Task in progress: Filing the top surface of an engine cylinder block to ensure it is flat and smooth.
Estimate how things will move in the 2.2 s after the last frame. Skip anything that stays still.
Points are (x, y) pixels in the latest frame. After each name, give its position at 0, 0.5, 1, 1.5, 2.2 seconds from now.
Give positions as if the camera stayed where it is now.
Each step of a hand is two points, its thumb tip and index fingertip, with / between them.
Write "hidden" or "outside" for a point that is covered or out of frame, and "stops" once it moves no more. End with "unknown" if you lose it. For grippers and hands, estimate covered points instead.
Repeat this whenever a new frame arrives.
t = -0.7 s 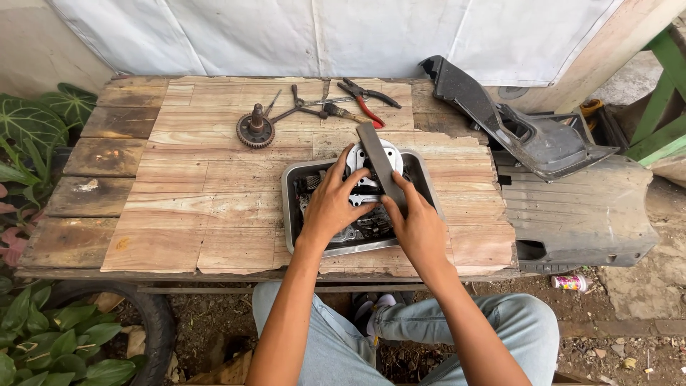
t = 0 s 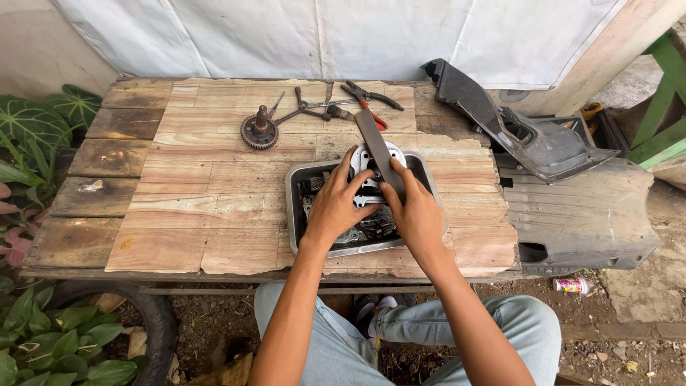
flat grey metal file: (379, 154) (382, 157) (414, 173) (371, 146) (387, 162)
right hand: (383, 188)/(391, 163) (387, 193)/(396, 166) (414, 207)/(424, 182) (384, 176)/(388, 150) (393, 194)/(400, 166)

